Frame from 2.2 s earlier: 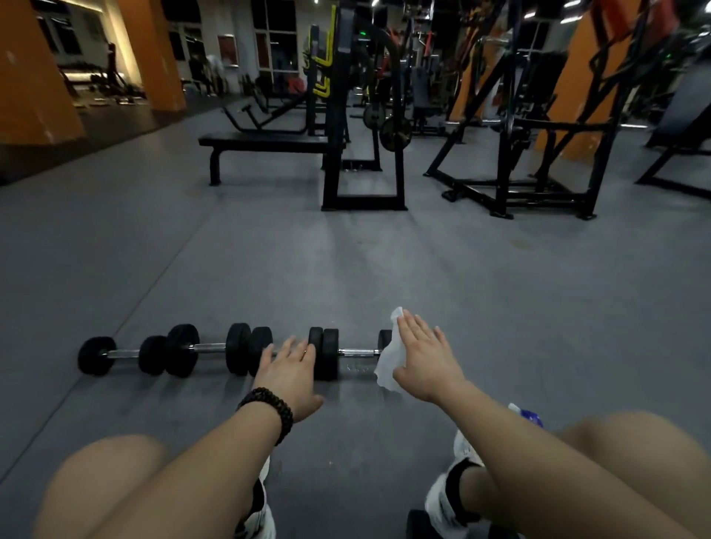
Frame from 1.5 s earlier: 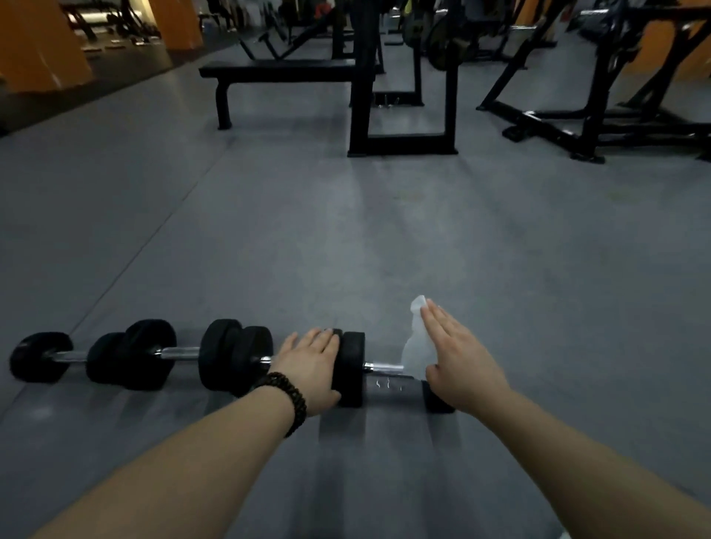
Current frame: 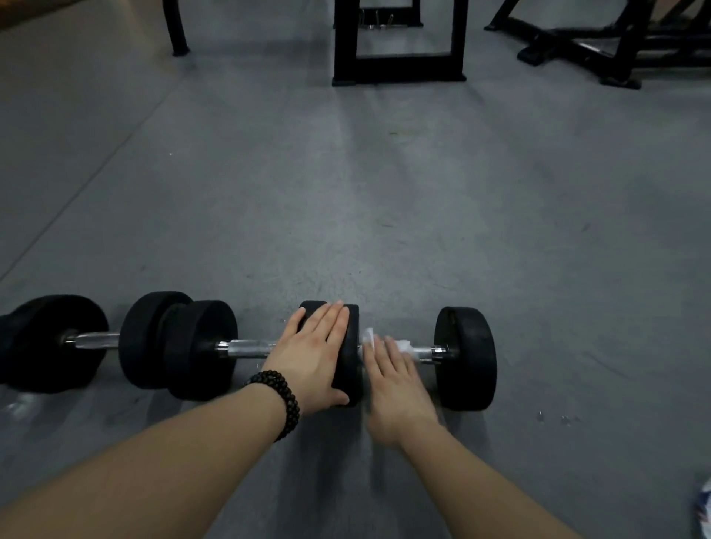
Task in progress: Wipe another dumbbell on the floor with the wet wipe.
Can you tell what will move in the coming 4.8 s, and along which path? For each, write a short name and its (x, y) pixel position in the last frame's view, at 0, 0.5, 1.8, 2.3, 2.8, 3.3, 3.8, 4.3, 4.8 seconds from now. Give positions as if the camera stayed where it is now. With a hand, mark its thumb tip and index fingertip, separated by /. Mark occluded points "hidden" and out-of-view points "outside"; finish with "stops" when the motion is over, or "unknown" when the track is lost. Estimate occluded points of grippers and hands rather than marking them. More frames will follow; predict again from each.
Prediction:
white wet wipe: (387, 345) (404, 348) (395, 352) (410, 350) (385, 360) (407, 366) (383, 371) (412, 376) (415, 408)
black dumbbell with chrome handle: (400, 352) (400, 353) (399, 354) (401, 360) (401, 368) (405, 377) (405, 379) (406, 387) (413, 420)
left hand: (357, 388)/(345, 298) (357, 389)/(346, 298) (341, 398)/(343, 311) (345, 400)/(346, 321) (358, 407)/(349, 338) (357, 426)/(349, 327) (355, 428)/(347, 332) (369, 426)/(352, 327) (369, 481)/(348, 352)
right hand: (371, 396)/(372, 332) (397, 385)/(413, 329) (406, 398)/(387, 335) (394, 399)/(410, 333) (380, 418)/(372, 349) (396, 423)/(407, 355) (383, 430)/(375, 358) (398, 425)/(412, 358) (365, 458)/(392, 383)

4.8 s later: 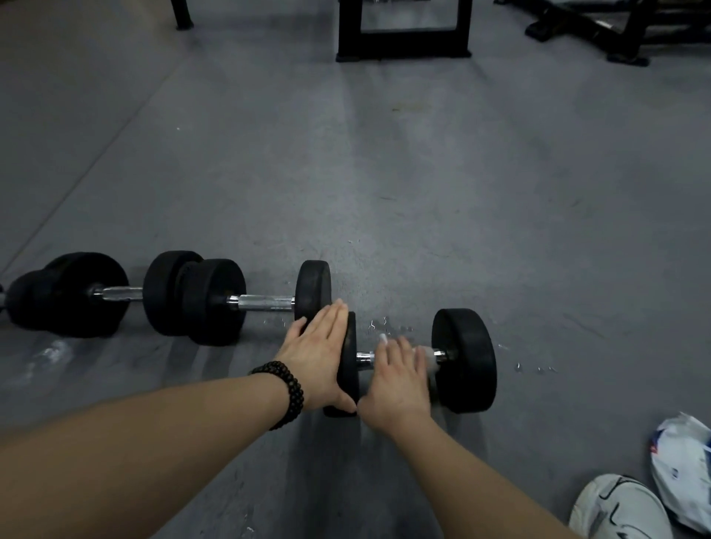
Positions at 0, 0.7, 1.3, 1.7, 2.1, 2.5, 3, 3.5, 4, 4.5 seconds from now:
white wet wipe: (402, 349) (416, 355) (404, 356) (395, 359) (393, 364) (396, 369) (391, 371) (400, 376) (402, 382) (405, 417)
black dumbbell with chrome handle: (400, 358) (399, 362) (400, 366) (399, 370) (400, 371) (400, 373) (399, 375) (400, 381) (403, 388) (407, 421)
left hand: (359, 403)/(344, 298) (358, 410)/(348, 304) (357, 413)/(347, 308) (356, 415)/(346, 311) (355, 416)/(347, 315) (355, 419)/(348, 319) (351, 418)/(347, 324) (352, 424)/(347, 332) (344, 445)/(351, 347) (338, 477)/(342, 359)
right hand: (357, 389)/(383, 328) (381, 398)/(393, 338) (409, 393)/(414, 340) (403, 400)/(392, 341) (401, 393)/(403, 339) (398, 399)/(398, 343) (383, 409)/(372, 352) (391, 425)/(376, 364) (397, 412)/(411, 359) (395, 456)/(395, 395)

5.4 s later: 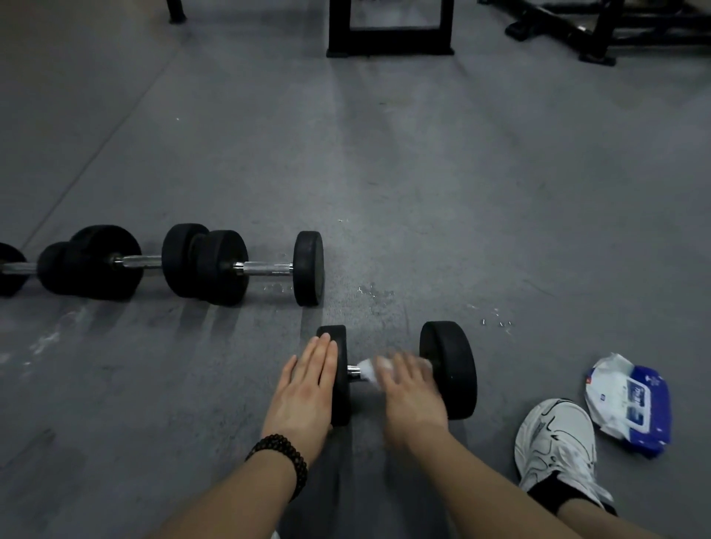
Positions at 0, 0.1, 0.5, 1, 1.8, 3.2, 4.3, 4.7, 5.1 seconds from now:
white wet wipe: (378, 369) (391, 370) (392, 383) (385, 411) (390, 415) (397, 420) (404, 491) (400, 495) (397, 511)
black dumbbell with chrome handle: (389, 371) (390, 372) (391, 386) (395, 415) (395, 421) (398, 427) (405, 503) (406, 506) (407, 528)
left hand: (325, 405)/(324, 337) (332, 414)/(326, 342) (348, 417)/(336, 338) (342, 451)/(332, 360) (340, 461)/(333, 375) (353, 482)/(335, 386) outside/(332, 455) outside/(334, 464) outside/(351, 515)
right hand: (389, 403)/(378, 347) (383, 402)/(388, 346) (379, 418)/(386, 362) (387, 443)/(385, 384) (396, 465)/(382, 394) (388, 465)/(392, 399) outside/(396, 466) outside/(389, 466) outside/(385, 499)

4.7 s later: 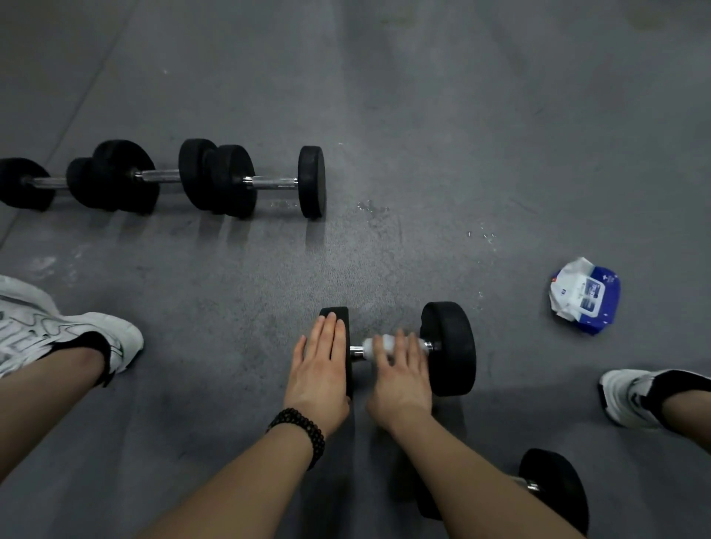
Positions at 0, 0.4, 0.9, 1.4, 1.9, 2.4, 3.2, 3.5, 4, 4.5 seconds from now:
white wet wipe: (387, 346) (384, 356) (388, 371) (386, 380) (381, 388) (390, 399) (372, 402) (375, 401) stops
black dumbbell with chrome handle: (390, 349) (391, 362) (393, 380) (392, 383) (392, 391) (395, 400) stops
left hand: (348, 388)/(335, 315) (365, 397)/(348, 348) (361, 425)/(334, 337) (360, 430)/(334, 344) (352, 445)/(334, 377) (353, 496)/(333, 392) (352, 499)/(330, 392) (356, 495)/(331, 392) (348, 512)/(333, 401) (350, 515)/(334, 402)
right hand: (370, 381)/(378, 326) (365, 400)/(375, 348) (355, 417)/(381, 356) (370, 412)/(390, 356) (366, 434)/(373, 374) (387, 432)/(390, 370) (382, 468)/(371, 404) (379, 475)/(373, 411) (379, 449)/(390, 382) (385, 482)/(387, 413)

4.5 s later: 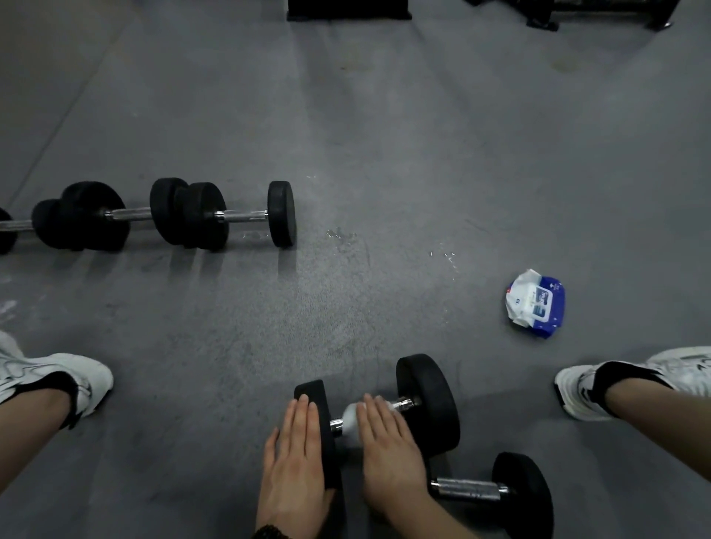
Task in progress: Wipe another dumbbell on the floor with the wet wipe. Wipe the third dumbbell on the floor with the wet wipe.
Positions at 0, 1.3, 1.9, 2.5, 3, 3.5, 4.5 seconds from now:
white wet wipe: (354, 420) (343, 423) (345, 417) (356, 408) (363, 314) (19, 134) (193, 172)
black dumbbell with chrome handle: (370, 416) (370, 416) (370, 417) (370, 431) hidden hidden hidden
left hand: (331, 533)/(310, 421) (330, 518)/(309, 416) (333, 504)/(306, 408) (329, 445)/(283, 379) (172, 380)/(96, 274) outside (139, 198)/(104, 142)
right hand: (365, 497)/(364, 428) (352, 448)/(348, 395) (345, 468)/(336, 401) (366, 433)/(369, 362) (392, 340)/(400, 214) unknown

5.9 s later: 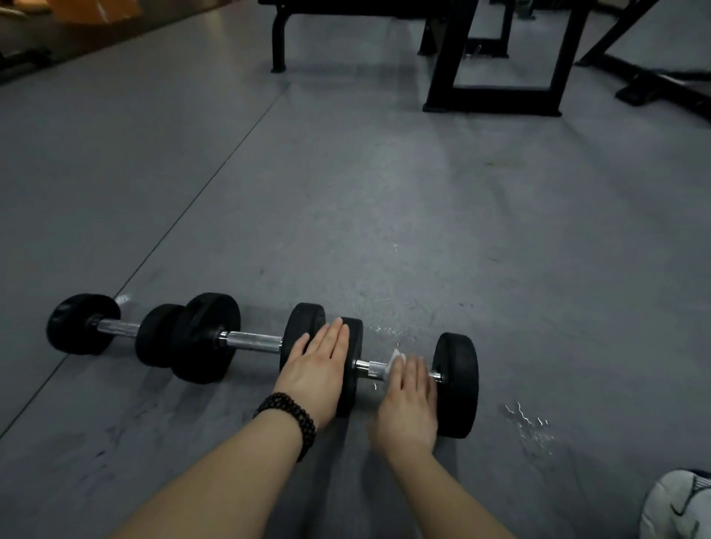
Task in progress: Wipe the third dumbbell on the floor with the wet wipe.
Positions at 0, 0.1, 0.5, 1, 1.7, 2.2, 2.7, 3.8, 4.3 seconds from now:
white wet wipe: (396, 363) (405, 364) (406, 364) (402, 367) (408, 371) (410, 364) (417, 358) (413, 358) (390, 362)
right hand: (382, 399)/(406, 348) (359, 403)/(382, 347) (366, 402)/(385, 346) (373, 399)/(376, 345) (370, 393)/(380, 341) (373, 386)/(378, 339) (384, 402)/(408, 349) (388, 404)/(409, 364) (363, 399)/(394, 350)

